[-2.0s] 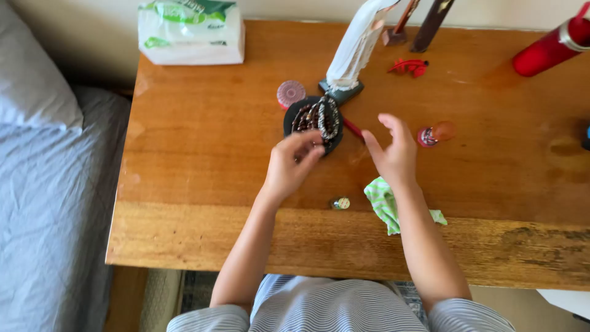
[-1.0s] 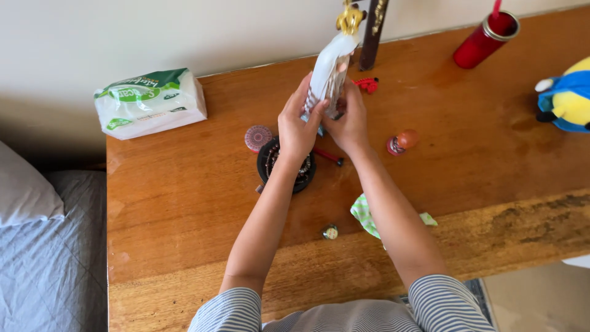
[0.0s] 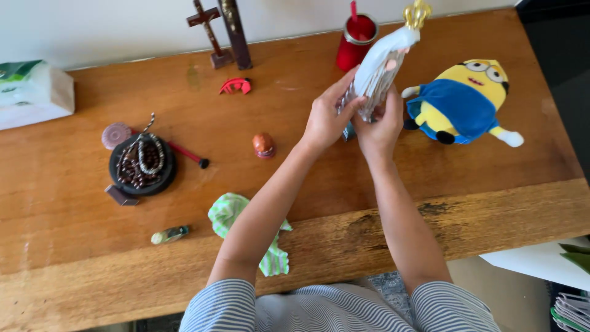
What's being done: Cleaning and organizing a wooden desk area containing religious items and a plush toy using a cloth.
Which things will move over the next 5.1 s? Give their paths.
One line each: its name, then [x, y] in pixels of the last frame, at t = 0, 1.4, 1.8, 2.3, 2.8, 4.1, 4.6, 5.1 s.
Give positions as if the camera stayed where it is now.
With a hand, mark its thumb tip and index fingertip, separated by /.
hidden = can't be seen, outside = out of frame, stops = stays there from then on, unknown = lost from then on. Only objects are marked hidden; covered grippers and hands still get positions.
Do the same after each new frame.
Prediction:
white crowned Virgin Mary statue: [378, 74] [394, 93] stops
black bowl of rosary beads: [143, 164] [143, 164] [143, 164] [163, 162] [177, 158] [318, 158] [347, 162] [348, 161]
red pen with black base: [186, 153] [186, 153] [186, 153] [209, 144] [203, 142] [337, 147] [372, 156] [404, 158]
left hand: [365, 100]/[356, 66] [318, 154]/[309, 126] [139, 160]/[115, 137] [132, 167]/[131, 158] [145, 161]/[146, 154] [288, 154]/[287, 143] [322, 162]/[318, 149] [322, 166]/[318, 150]
right hand: [352, 102]/[385, 76] [321, 147]/[340, 123] [183, 159]/[176, 127] [207, 158]/[215, 151] [195, 153]/[200, 151] [343, 163]/[344, 159] [374, 169]/[376, 163] [404, 168]/[406, 162]

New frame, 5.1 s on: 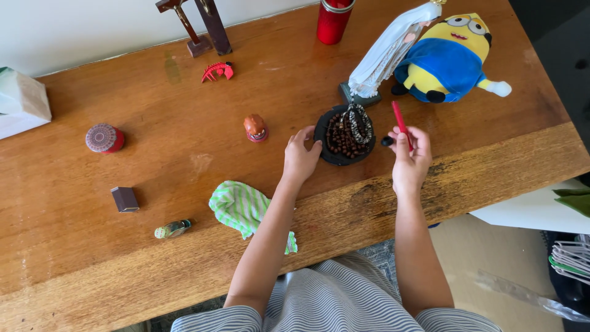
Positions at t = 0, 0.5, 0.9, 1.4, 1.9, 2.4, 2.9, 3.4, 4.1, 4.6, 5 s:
red pen with black base: [401, 124] [342, 129] [385, 142] [383, 144] [437, 141] [427, 150] [401, 146] [409, 150] [405, 152] [412, 160] [412, 160]
left hand: [319, 142]/[313, 127] [322, 151]/[311, 124] [322, 160]/[309, 133] [339, 135]/[329, 128] [393, 166]/[397, 157] [400, 169]/[395, 152] [395, 163]/[390, 152] [394, 162]/[390, 152] [393, 163]/[390, 151] [387, 179]/[384, 158] [321, 201]/[322, 185]
right hand: [402, 134]/[403, 128] [347, 136]/[346, 127] [381, 149]/[389, 145] [385, 154]/[388, 150] [425, 148]/[424, 144] [413, 156]/[416, 148] [397, 154]/[403, 147] [402, 154]/[404, 146] [400, 156]/[402, 148] [393, 169]/[413, 155] [323, 189]/[323, 182]

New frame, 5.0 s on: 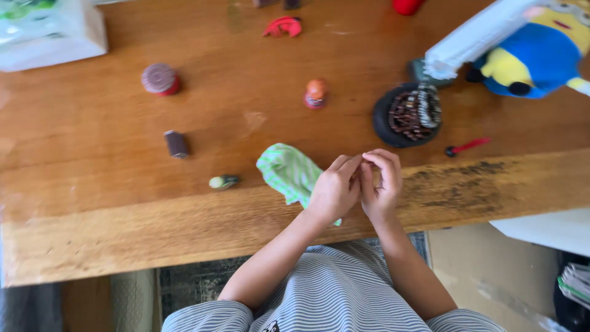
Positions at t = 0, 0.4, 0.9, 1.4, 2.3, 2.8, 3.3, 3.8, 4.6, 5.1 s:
yellow and brown matchbox: [176, 144] [176, 144] [183, 148] [247, 152] [395, 119] [395, 126] stops
small orange-headed figurine: [315, 93] [315, 93] [315, 93] [315, 93] [315, 93] [315, 93] [367, 147] [404, 156] [408, 173] [408, 173]
round red tin with patterned lid: [160, 79] [160, 79] [160, 79] [160, 79] [160, 79] [160, 79] [160, 79] [160, 79] [158, 81] [191, 68]
left hand: [360, 175]/[364, 159] [221, 179]/[215, 151] [190, 166]/[173, 131] [244, 176]/[230, 127] [393, 141]/[390, 100] [311, 107]/[294, 79] [353, 155]/[355, 137] [382, 178]/[383, 141] [172, 109]/[136, 66] [199, 84]/[182, 50]
right hand: [364, 163]/[366, 155] [229, 163]/[224, 153] [195, 163]/[177, 129] [256, 174]/[254, 129] [396, 149]/[414, 123] [320, 116]/[328, 83] [360, 153]/[374, 130] [397, 162]/[424, 139] [176, 107]/[155, 71] [196, 74]/[189, 45]

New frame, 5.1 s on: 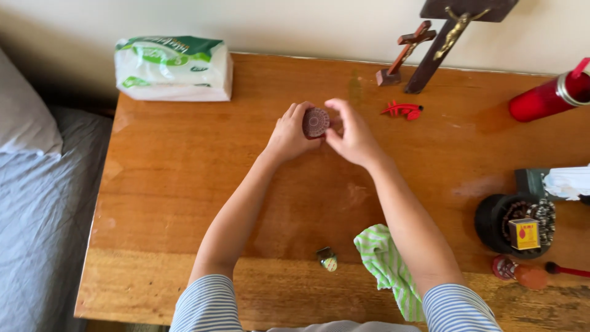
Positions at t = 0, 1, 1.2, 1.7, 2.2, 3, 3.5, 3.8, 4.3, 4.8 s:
round red tin with patterned lid: [315, 123] [408, 85] [413, 79] [442, 89] [487, 88] [494, 82] [496, 89] [505, 104] [504, 108] [488, 116]
red fishbone hair clip: [403, 110] [439, 59] [439, 54] [473, 66] [520, 59] [527, 53] [555, 84] [540, 97] [519, 112] [527, 105]
large dark wooden crucifix: [452, 35] [466, 16] [473, 14] [515, 27] [565, 20] [567, 14] outside stops
small reddish standing crucifix: [407, 51] [415, 39] [419, 38] [461, 48] [506, 48] [518, 43] [522, 49] [543, 64] [538, 68] [535, 70]
left hand: [319, 139]/[312, 104] [409, 106]/[408, 72] [419, 99]/[412, 65] [447, 108]/[440, 77] [494, 108]/[482, 75] [504, 98]/[487, 68] [504, 106]/[490, 75] [507, 123]/[503, 86] [503, 125]/[501, 89] [487, 130]/[481, 97]
right hand: [326, 133]/[327, 105] [437, 65]/[442, 56] [436, 59]/[443, 55] [469, 74]/[475, 69] [517, 64]/[523, 58] [521, 61]/[530, 52] [542, 93]/[556, 88] [527, 108]/[540, 103] [506, 119]/[516, 115] [503, 126]/[518, 99]

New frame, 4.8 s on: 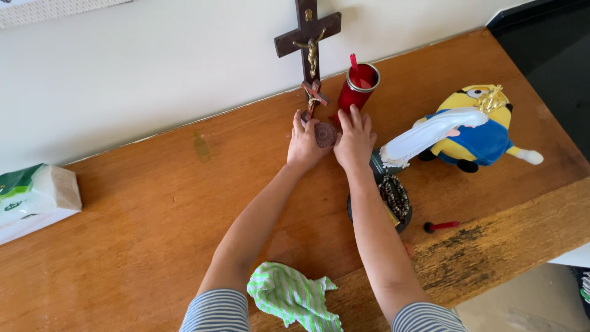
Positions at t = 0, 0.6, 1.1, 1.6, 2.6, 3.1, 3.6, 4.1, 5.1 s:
round red tin with patterned lid: [324, 135] [325, 151] [345, 145] [346, 134] stops
small glass bottle with pale cap: outside outside outside outside [295, 277] [382, 255] [382, 265] stops
green and white striped cloth: [291, 295] [291, 295] [291, 295] [291, 295] [334, 301] [389, 308] [279, 262] [276, 169] [210, 189]
left hand: [333, 145]/[315, 118] [332, 163]/[315, 131] [338, 163]/[334, 142] [293, 232]/[298, 203] [307, 286]/[303, 266] [390, 268]/[386, 247] [267, 257]/[263, 245] [206, 242]/[192, 222] [171, 204]/[141, 185]
right hand: [342, 137]/[341, 112] [339, 163]/[337, 135] [344, 164]/[344, 139] [307, 217]/[308, 196] [328, 282]/[326, 261] [387, 305]/[405, 293] [283, 248]/[285, 232] [255, 169]/[266, 145] [211, 189]/[209, 182]

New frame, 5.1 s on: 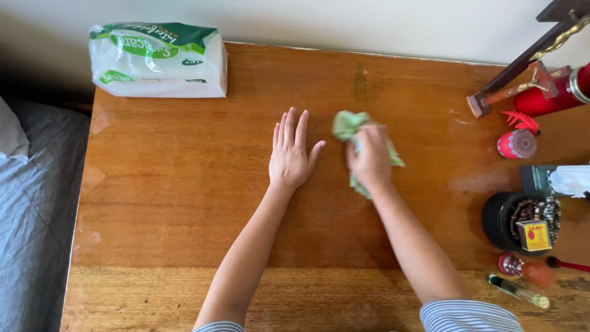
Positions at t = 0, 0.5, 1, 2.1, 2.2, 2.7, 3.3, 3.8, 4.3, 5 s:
green and white striped cloth: [361, 143] [333, 99] [380, 93] [357, 83] [318, 83] [328, 82] [388, 108] [308, 138] [432, 189] [441, 257]
left hand: [324, 143]/[302, 110] [325, 146]/[301, 113] [324, 141]/[294, 109] [290, 139]/[279, 123] [288, 139]/[279, 117] [285, 137]/[270, 112] [289, 134]/[281, 115] [281, 175]/[271, 153] [298, 249]/[284, 226] [316, 293]/[305, 275]
right hand: [351, 142]/[355, 135] [318, 103]/[318, 90] [356, 86]/[375, 65] [337, 76]/[343, 56] [297, 84]/[295, 63] [307, 83]/[306, 60] [368, 108]/[375, 87] [293, 144]/[296, 120] [409, 176]/[428, 159] [414, 251]/[427, 227]

